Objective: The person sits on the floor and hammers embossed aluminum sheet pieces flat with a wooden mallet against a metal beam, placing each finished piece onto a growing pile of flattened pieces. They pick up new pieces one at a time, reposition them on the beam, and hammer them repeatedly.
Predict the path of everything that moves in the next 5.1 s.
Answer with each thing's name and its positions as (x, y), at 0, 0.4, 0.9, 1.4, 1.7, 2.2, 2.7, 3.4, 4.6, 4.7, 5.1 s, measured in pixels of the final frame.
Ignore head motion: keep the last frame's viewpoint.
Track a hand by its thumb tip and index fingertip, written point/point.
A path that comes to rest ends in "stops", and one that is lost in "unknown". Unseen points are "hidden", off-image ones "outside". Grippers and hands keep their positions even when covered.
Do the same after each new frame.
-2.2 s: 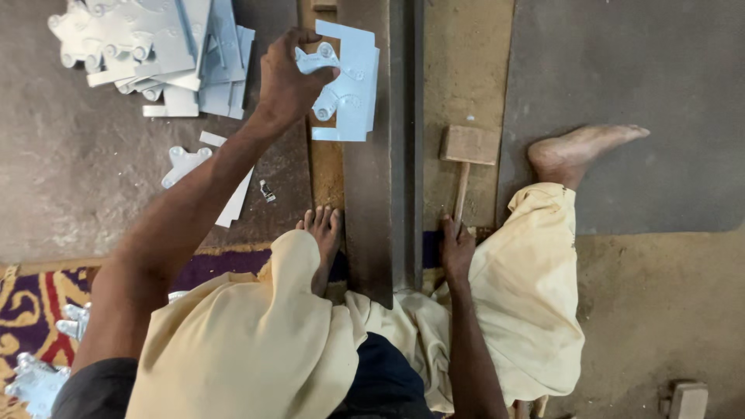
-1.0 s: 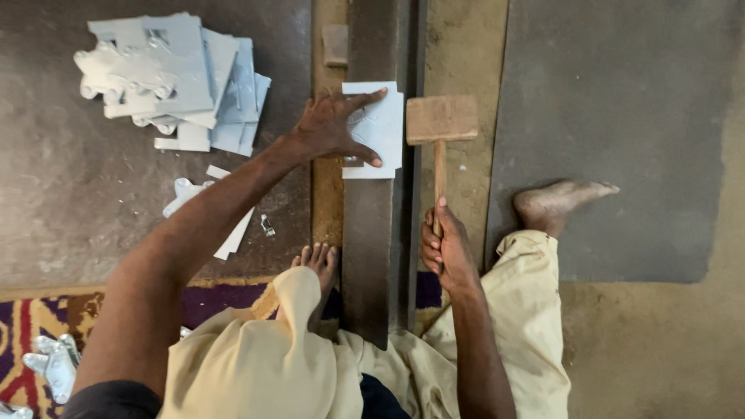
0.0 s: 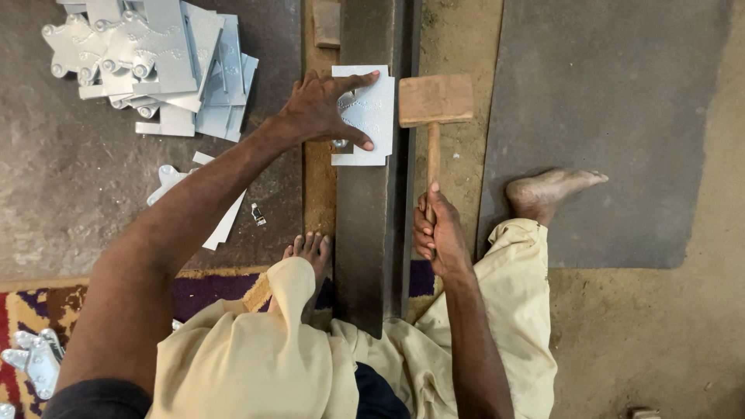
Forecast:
wooden mallet: (434, 122) (488, 98) (442, 122) (686, 262) (534, 138) (649, 119) (744, 209) (537, 171) (417, 162) (417, 161) (452, 144)
right hand: (438, 185)/(424, 209) (480, 186)/(450, 205) (434, 191)/(426, 214) (548, 278)/(509, 264) (489, 238)/(465, 248) (533, 210)/(499, 211) (572, 260)/(527, 252) (491, 227)/(465, 238) (408, 225)/(406, 241) (409, 221)/(408, 238) (437, 213)/(425, 231)

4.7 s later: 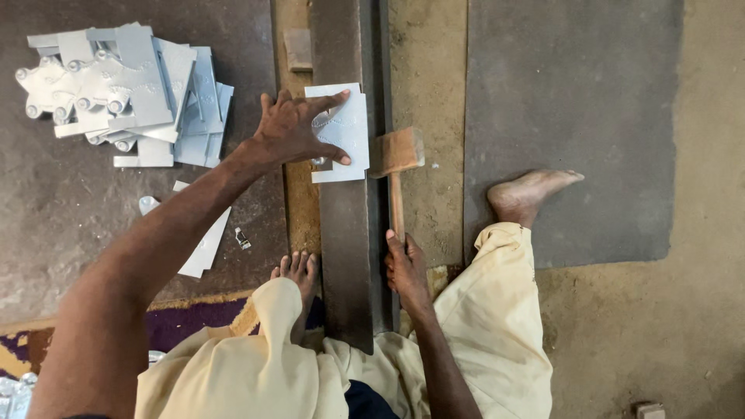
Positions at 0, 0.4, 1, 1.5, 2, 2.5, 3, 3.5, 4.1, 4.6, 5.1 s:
wooden mallet: (393, 171) (423, 152) (422, 141) (665, 215) (669, 171) (569, 136) (447, 156) (484, 157) (648, 190) (648, 217) (405, 163)
left hand: (346, 171)/(341, 96) (347, 169)/(343, 95) (348, 168)/(347, 94) (347, 168)/(345, 96) (347, 166)/(345, 94) (349, 167)/(347, 96) (349, 159)/(343, 96) stops
right hand: (390, 232)/(392, 249) (415, 221)/(406, 240) (412, 205)/(406, 222) (589, 293)/(537, 270) (540, 255)/(505, 249) (477, 203)/(444, 210) (436, 229)/(424, 254) (465, 229)/(440, 240) (578, 236)/(520, 223) (486, 235)/(460, 249) (429, 218)/(414, 244)

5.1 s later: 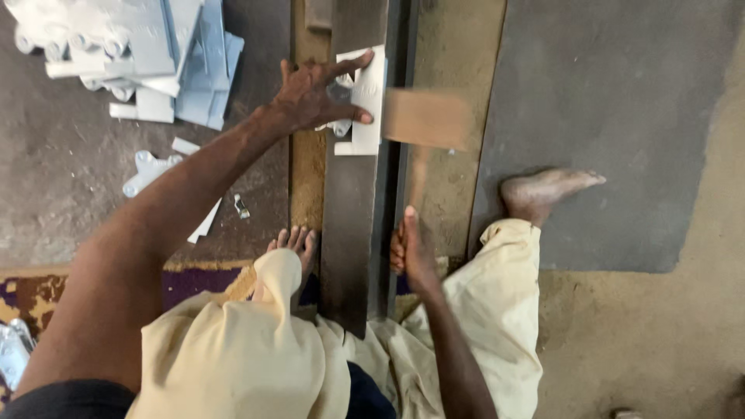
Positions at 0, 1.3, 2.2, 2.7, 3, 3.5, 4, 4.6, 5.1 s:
wooden mallet: (424, 143) (492, 99) (445, 182) (444, 182) (445, 183) (445, 184) (446, 182) (424, 116) (423, 116)
embossed aluminum sheet piece: (360, 99) (374, 91) (124, 0) (160, 25) stops
embossed aluminum sheet piece: (184, 191) (184, 191) (184, 191) (187, 185) (209, 173) (351, 90) (356, 104) stops
left hand: (367, 130)/(364, 59) (366, 125)/(366, 57) (131, 81)/(149, 10) (203, 206)/(113, 136) (189, 151)/(179, 120) (339, 81)/(318, 41) (346, 94)/(320, 60) (359, 155)/(366, 70) (360, 150)/(366, 67)
right hand: (442, 204)/(424, 229) (446, 173)/(426, 206) (425, 237)/(428, 240) (421, 237)/(424, 244) (422, 237)/(428, 247) (423, 239)/(427, 250) (437, 229)/(425, 239) (423, 183)/(410, 208) (422, 181)/(410, 207)

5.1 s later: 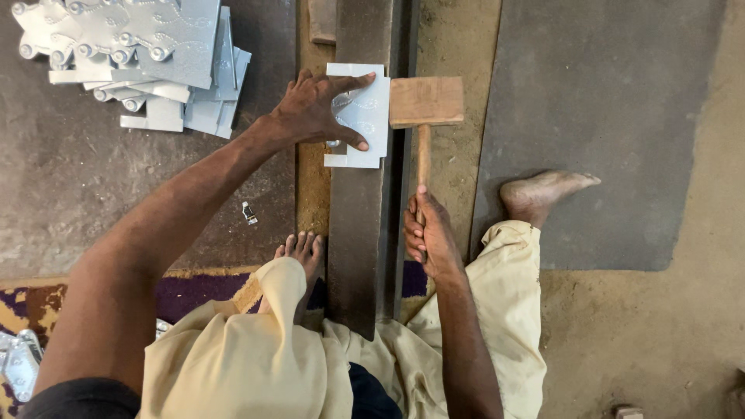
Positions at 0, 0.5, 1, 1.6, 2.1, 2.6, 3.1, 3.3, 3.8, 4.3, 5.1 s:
wooden mallet: (425, 125) (556, 87) (447, 136) (425, 171) (464, 111) (585, 122) (610, 197) (459, 161) (553, 128) (420, 144) (692, 160)
right hand: (425, 187)/(413, 212) (513, 195)/(475, 206) (430, 199)/(418, 221) (460, 235)/(444, 249) (453, 193)/(439, 214) (527, 197)/(495, 204) (511, 246)/(476, 251) (442, 221)/(431, 249) (480, 189)/(451, 206) (409, 217)/(405, 233) (572, 258)/(520, 240)

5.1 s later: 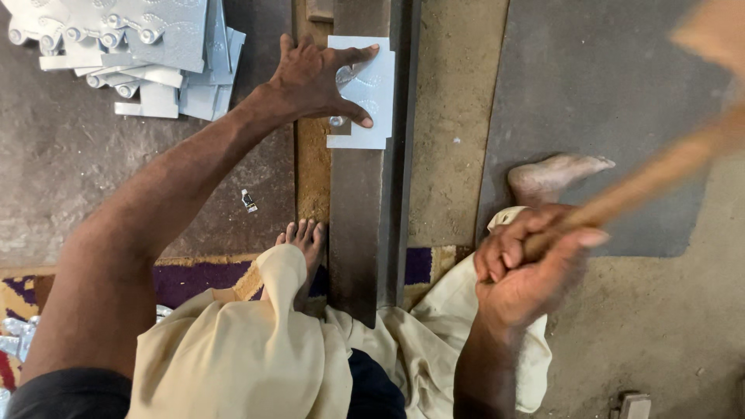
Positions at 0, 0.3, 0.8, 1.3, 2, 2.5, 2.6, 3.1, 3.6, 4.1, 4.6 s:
wooden mallet: (716, 137) (445, 96) (713, 220) (667, 135) (458, 88) (491, 130) (603, 133) (534, 77) (428, 90) (700, 36) (415, 75)
embossed aluminum sheet piece: (361, 92) (361, 91) (361, 94) (362, 92) (363, 89) (362, 86) (365, 87) (364, 89) (364, 87) (364, 72) (362, 69)
left hand: (366, 134)/(369, 49) (367, 131)/(371, 51) (364, 134)/(367, 54) (363, 125)/(366, 50) (367, 128)/(372, 47) (366, 119)/(368, 45) (367, 122)/(369, 50) (367, 121)/(369, 43) (355, 75)/(314, 49) (346, 54)/(332, 53) (346, 47)/(320, 46)
right hand: (579, 245)/(524, 226) (424, 181)/(417, 207) (601, 281)/(553, 251) (550, 250)/(509, 242) (469, 169)/(449, 187) (461, 204)/(443, 225) (506, 209)/(478, 222) (465, 148)/(445, 177) (420, 171)/(421, 194) (485, 140)/(471, 139) (439, 152)/(446, 169)

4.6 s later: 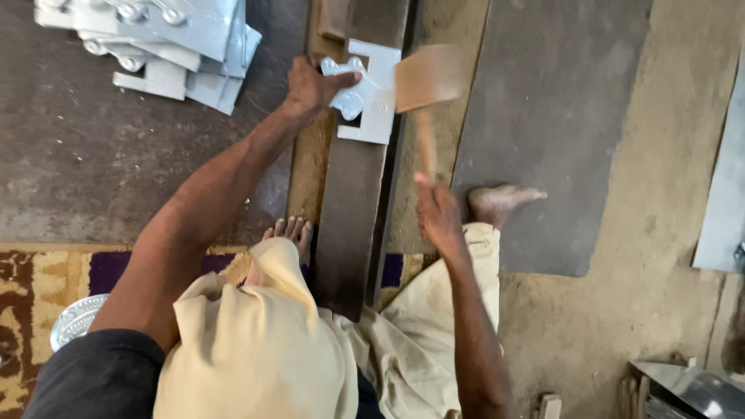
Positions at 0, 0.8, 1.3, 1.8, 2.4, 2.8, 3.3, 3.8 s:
wooden mallet: (424, 105) (408, 171) (396, 178) (625, 207) (462, 115) (512, 121) (444, 152) (511, 161)
left hand: (361, 72)/(334, 66) (373, 93)/(340, 55) (379, 121)/(382, 48) (370, 123)/(375, 64) stops
right hand: (437, 167)/(436, 183) (399, 232)/(393, 249) (385, 232)/(377, 249) (541, 247)/(516, 240) (435, 174)/(413, 197) (450, 164)/(427, 188) (481, 221)/(455, 224) (477, 201)/(452, 214)

